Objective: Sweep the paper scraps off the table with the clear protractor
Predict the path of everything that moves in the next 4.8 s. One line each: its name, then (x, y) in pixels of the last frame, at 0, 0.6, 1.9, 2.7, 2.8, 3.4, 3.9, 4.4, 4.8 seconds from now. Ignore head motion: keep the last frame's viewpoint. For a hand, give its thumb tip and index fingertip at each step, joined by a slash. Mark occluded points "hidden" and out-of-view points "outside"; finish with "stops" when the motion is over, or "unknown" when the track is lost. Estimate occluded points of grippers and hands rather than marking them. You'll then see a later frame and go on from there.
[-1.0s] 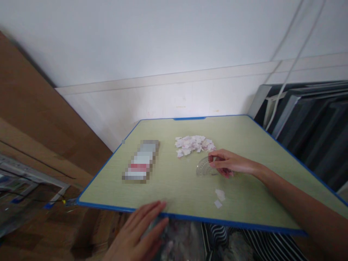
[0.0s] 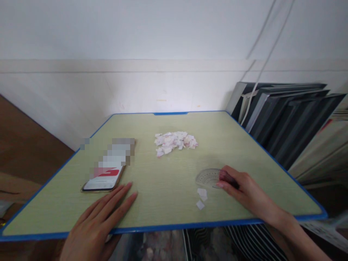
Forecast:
clear plastic protractor: (210, 179) (222, 197) (227, 206) (229, 196) (234, 204) (214, 190) stops
oblong white paper scrap: (202, 194) (205, 197) (231, 225) (225, 222) (226, 225) hidden hidden hidden hidden
right hand: (218, 180)/(224, 185) (226, 195)/(237, 206) (234, 201)/(243, 212) (234, 194)/(251, 210) (239, 200)/(250, 212) (218, 187)/(236, 202) stops

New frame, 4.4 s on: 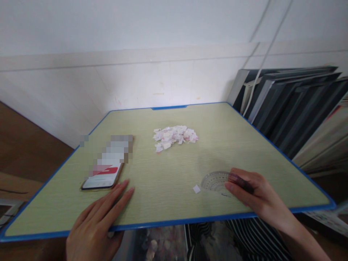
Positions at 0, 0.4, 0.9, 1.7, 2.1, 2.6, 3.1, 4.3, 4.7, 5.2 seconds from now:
clear plastic protractor: (217, 183) (218, 184) (217, 184) (214, 184) (214, 180) (213, 185) (216, 189) (219, 184) (219, 190) (219, 183)
small square white paper scrap: (196, 189) (196, 189) (196, 189) (196, 191) (197, 183) (197, 183) (198, 190) (198, 193) (198, 198) (199, 185)
right hand: (223, 180)/(242, 196) (222, 180)/(240, 196) (222, 181)/(242, 197) (220, 183)/(233, 197) (221, 180)/(234, 194) (221, 185)/(233, 200) (222, 187)/(238, 203) (227, 183)/(242, 201) (227, 188)/(247, 206) (224, 184)/(240, 200)

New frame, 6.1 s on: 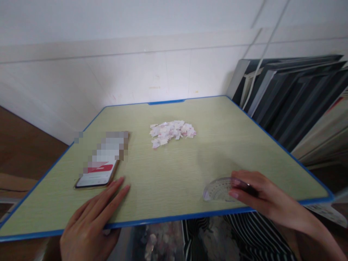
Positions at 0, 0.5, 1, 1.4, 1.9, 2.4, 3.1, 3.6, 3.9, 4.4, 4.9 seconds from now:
clear plastic protractor: (221, 190) (225, 197) (224, 203) (215, 193) (211, 181) (177, 186) (152, 195) (147, 201) (147, 200) (145, 209) (177, 134)
small square white paper scrap: (207, 196) (205, 211) hidden hidden hidden hidden hidden hidden hidden hidden hidden
left hand: (111, 213)/(126, 186) (110, 212)/(127, 186) (111, 212)/(126, 187) (111, 214)/(127, 186) (111, 212)/(128, 186) (111, 214)/(129, 186) (113, 212)/(117, 181) (112, 212)/(117, 181) (111, 212)/(118, 181) (113, 213)/(119, 182) (110, 217)/(124, 185)
right hand: (227, 188)/(236, 196) (232, 194)/(241, 202) (230, 202)/(242, 210) (219, 190)/(232, 201) (216, 176)/(234, 192) (181, 184)/(194, 193) (158, 196)/(170, 202) (151, 201)/(164, 205) (151, 201)/(164, 206) (148, 214)/(163, 214) (182, 137)/(187, 143)

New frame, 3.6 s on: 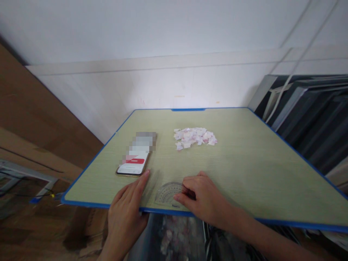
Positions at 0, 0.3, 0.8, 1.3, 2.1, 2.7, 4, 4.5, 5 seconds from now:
clear plastic protractor: (171, 195) (171, 194) (169, 202) (201, 139) (194, 149) (195, 146) (188, 155) (185, 157) (182, 168)
left hand: (140, 200)/(148, 173) (139, 199)/(149, 173) (141, 200)/(149, 175) (139, 203)/(152, 177) (138, 203)/(152, 180) stops
right hand: (175, 196)/(186, 202) (174, 195)/(186, 203) (172, 207)/(185, 210) (206, 143)/(209, 149) (201, 148)/(201, 154) (201, 147)/(200, 151) (193, 155)/(194, 158) (190, 156)/(191, 159) (187, 167)/(189, 171)

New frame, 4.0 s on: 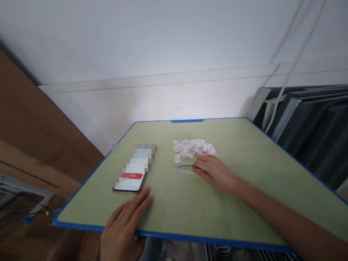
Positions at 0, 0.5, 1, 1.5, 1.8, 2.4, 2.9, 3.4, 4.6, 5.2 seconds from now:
clear plastic protractor: (188, 168) (185, 171) (181, 183) (181, 183) (174, 209) (172, 214) (173, 214) (172, 215) (173, 214) (172, 222)
translucent scrap: hidden hidden (173, 188) (172, 194) (165, 226) (167, 233) (167, 232) (167, 233) (168, 233) (166, 240)
right hand: (193, 168)/(194, 172) (190, 169)/(191, 173) (186, 182)/(189, 186) (187, 181)/(196, 186) (179, 210)/(188, 211) (177, 219)/(188, 217) (178, 217)/(190, 217) (178, 222)/(191, 220) (178, 219)/(189, 220) (178, 231)/(191, 225)

